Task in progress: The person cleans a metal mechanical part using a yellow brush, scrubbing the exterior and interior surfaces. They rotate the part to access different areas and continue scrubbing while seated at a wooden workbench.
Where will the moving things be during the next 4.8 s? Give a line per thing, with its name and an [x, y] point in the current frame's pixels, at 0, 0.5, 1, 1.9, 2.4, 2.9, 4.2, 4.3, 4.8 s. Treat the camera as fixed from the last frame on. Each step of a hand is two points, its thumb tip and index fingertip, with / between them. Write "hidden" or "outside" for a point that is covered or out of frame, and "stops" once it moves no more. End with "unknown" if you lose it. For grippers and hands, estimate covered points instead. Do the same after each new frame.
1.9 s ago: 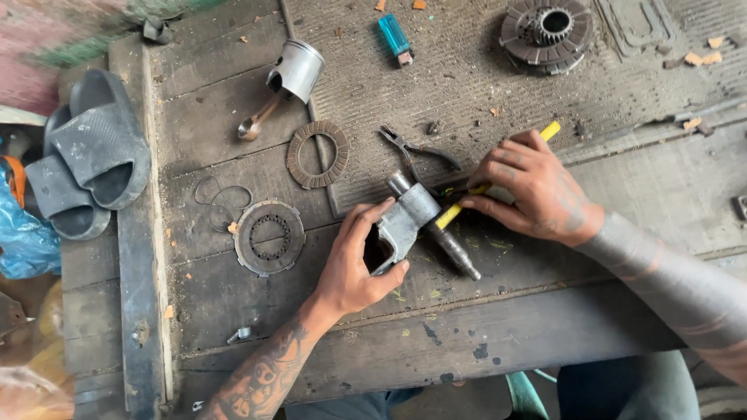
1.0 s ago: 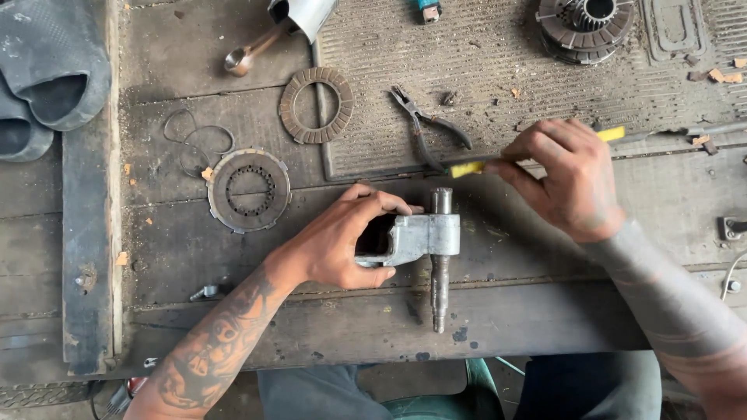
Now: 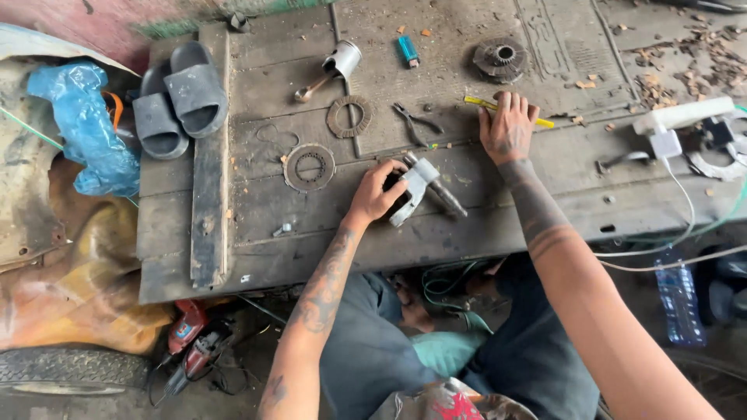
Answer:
silver metal arm with steel shaft: [414, 187] [429, 194] [429, 187] [417, 281] [400, 251] [407, 258] stops
yellow wire brush: [508, 112] [515, 193] [534, 211] [549, 219] [445, 247] [422, 268] [474, 277] [470, 278] [438, 245]
left hand: [411, 182]/[409, 168] [409, 219]/[400, 193] [418, 205]/[416, 175] [423, 293]/[410, 268] [399, 250]/[392, 244] [399, 278]/[397, 258] [424, 283]/[407, 235] [425, 281]/[405, 238] [425, 278]/[403, 246]
right hand: [479, 110]/[497, 99] [510, 204]/[509, 186] [531, 218]/[538, 203] [547, 225]/[553, 221] [433, 270]/[442, 239] [394, 294]/[411, 236] [478, 288]/[476, 258] [470, 289]/[469, 262] [442, 257]/[433, 246]

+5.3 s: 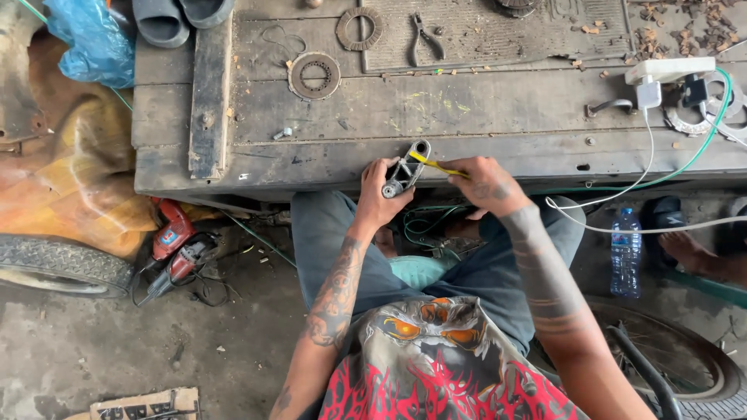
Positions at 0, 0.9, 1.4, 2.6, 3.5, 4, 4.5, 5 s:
silver metal arm with steel shaft: [405, 170] [409, 172] [410, 172] [411, 173] [410, 172] [410, 171] [412, 171] [381, 222]
yellow wire brush: [449, 171] [453, 155] [451, 156] [438, 155] [438, 149] [473, 107] [508, 118] [508, 115]
left hand: [411, 192]/[397, 163] [413, 194]/[396, 169] [415, 191]/[397, 168] [416, 194]/[400, 170] [415, 190]/[399, 168] [414, 191]/[399, 170] [418, 192]/[405, 161] [377, 234]/[361, 209]
right hand: [455, 176]/[445, 165] [455, 157]/[445, 150] [454, 158]/[445, 154] [444, 163]/[436, 154] [443, 161]/[435, 151] [479, 125]/[468, 97] [510, 135]/[514, 114] [512, 133]/[514, 117]

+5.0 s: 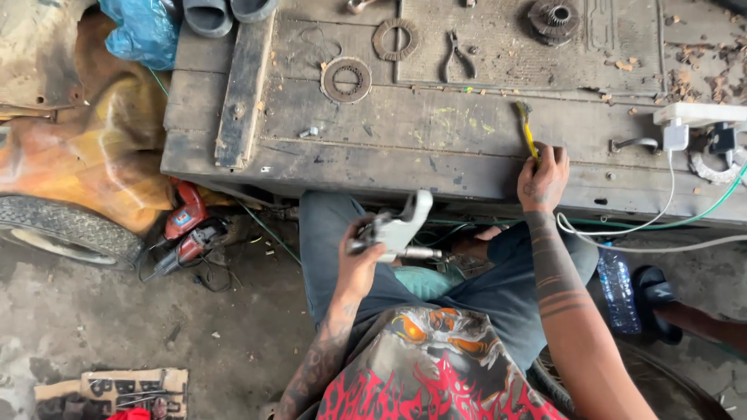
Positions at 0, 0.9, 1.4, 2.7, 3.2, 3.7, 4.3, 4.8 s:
silver metal arm with steel shaft: [394, 233] [362, 301] [361, 320] [374, 303] [382, 303] [394, 326] [380, 340] [384, 328]
yellow wire brush: [531, 142] [517, 152] [456, 255] [473, 274] [479, 272] [472, 296] [463, 295] [453, 292]
left hand: [390, 245]/[376, 218] [342, 311]/[327, 307] [334, 330]/[319, 325] [352, 322]/[334, 323] [361, 318]/[344, 318] [379, 338]/[365, 335] [402, 402]/[390, 390] [408, 382]/[398, 373]
right hand: [533, 161]/[536, 145] [524, 176]/[527, 158] [459, 260]/[462, 267] [474, 287]/[482, 273] [477, 285]/[482, 264] [475, 308]/[471, 284] [481, 314]/[464, 283] [461, 306]/[439, 284]

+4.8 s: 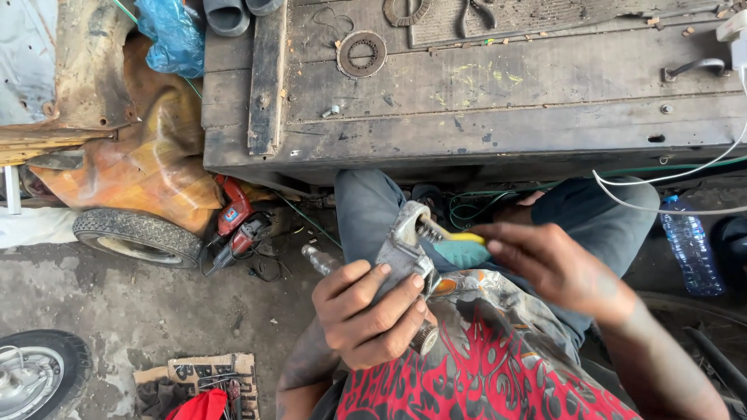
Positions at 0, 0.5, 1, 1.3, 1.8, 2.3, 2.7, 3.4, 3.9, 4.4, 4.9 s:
silver metal arm with steel shaft: [400, 262] [394, 263] [404, 269] [412, 252] [394, 248] [387, 266] [357, 255] [419, 248] [431, 148] [467, 42] [489, 54]
yellow wire brush: [481, 239] [514, 230] [481, 247] [555, 197] [488, 192] [475, 243] [562, 204] [540, 111] [555, 107] stops
left hand: [427, 310]/[419, 306] [378, 299]/[364, 298] [400, 307]/[381, 306] [399, 266]/[391, 266] [389, 284]/[390, 290] [371, 287]/[354, 290] [316, 258]/[298, 252] [410, 251]/[403, 247] [418, 128]/[413, 128] [457, 18]/[457, 19] [485, 38]/[485, 36]
right hand: [490, 251]/[467, 234] [524, 255]/[511, 231] [498, 265]/[487, 236] [607, 222]/[572, 195] [510, 207]/[494, 185] [491, 258]/[467, 228] [575, 218]/[559, 196] [539, 113]/[538, 108] [548, 107]/[548, 104] stops

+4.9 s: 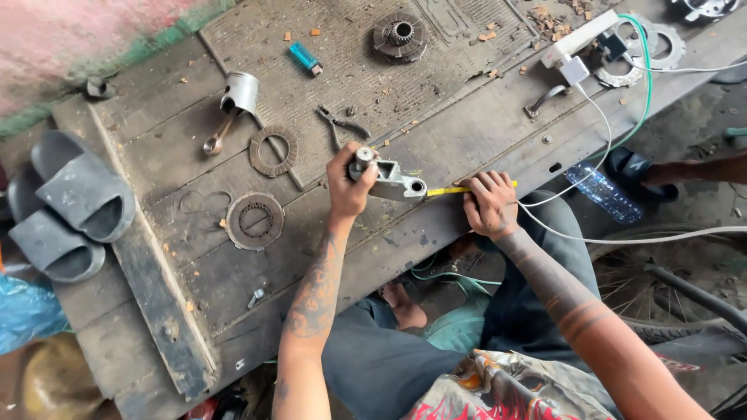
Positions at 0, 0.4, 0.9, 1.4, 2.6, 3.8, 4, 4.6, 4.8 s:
silver metal arm with steel shaft: [388, 176] [375, 181] [340, 170] [334, 148] [331, 156] [332, 162] stops
yellow wire brush: [469, 188] [472, 187] [445, 162] [362, 125] [361, 145] [365, 148] [362, 149] [365, 143] [366, 130]
left hand: [377, 165]/[375, 161] [377, 179]/[371, 168] [331, 177]/[327, 153] [315, 134]/[310, 119] [316, 149]/[311, 135] [314, 155]/[307, 141] [307, 155]/[298, 141] stops
right hand: [464, 193]/[463, 188] [468, 194]/[464, 187] [424, 166]/[444, 172] [350, 145]/[360, 135] [353, 168]/[354, 155] [358, 174]/[356, 161] [356, 179]/[355, 164] [356, 163]/[361, 149] [356, 158]/[361, 143]

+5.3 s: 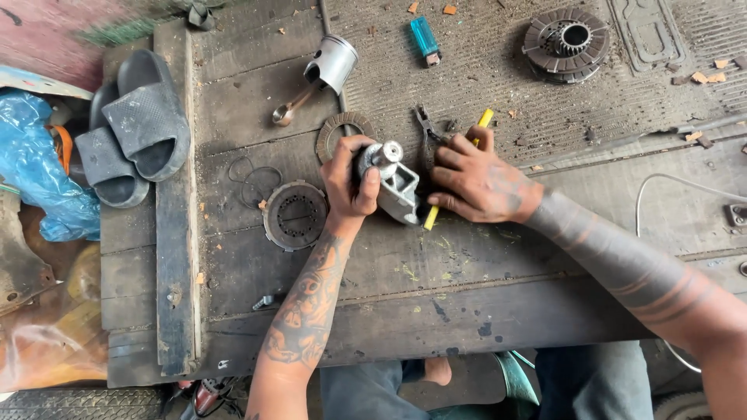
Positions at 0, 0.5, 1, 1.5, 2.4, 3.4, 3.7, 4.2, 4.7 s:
yellow wire brush: [458, 169] [461, 166] [461, 164] [453, 173] [453, 174] [447, 187] [452, 172] [459, 180] [460, 163]
right hand: [428, 202]/[438, 185] [434, 195]/[443, 179] [432, 196]/[445, 179] [424, 211]/[439, 186] [423, 206]/[439, 191] [418, 223]/[426, 209] [423, 208]/[431, 195] [426, 206]/[439, 198] [425, 196]/[438, 180]

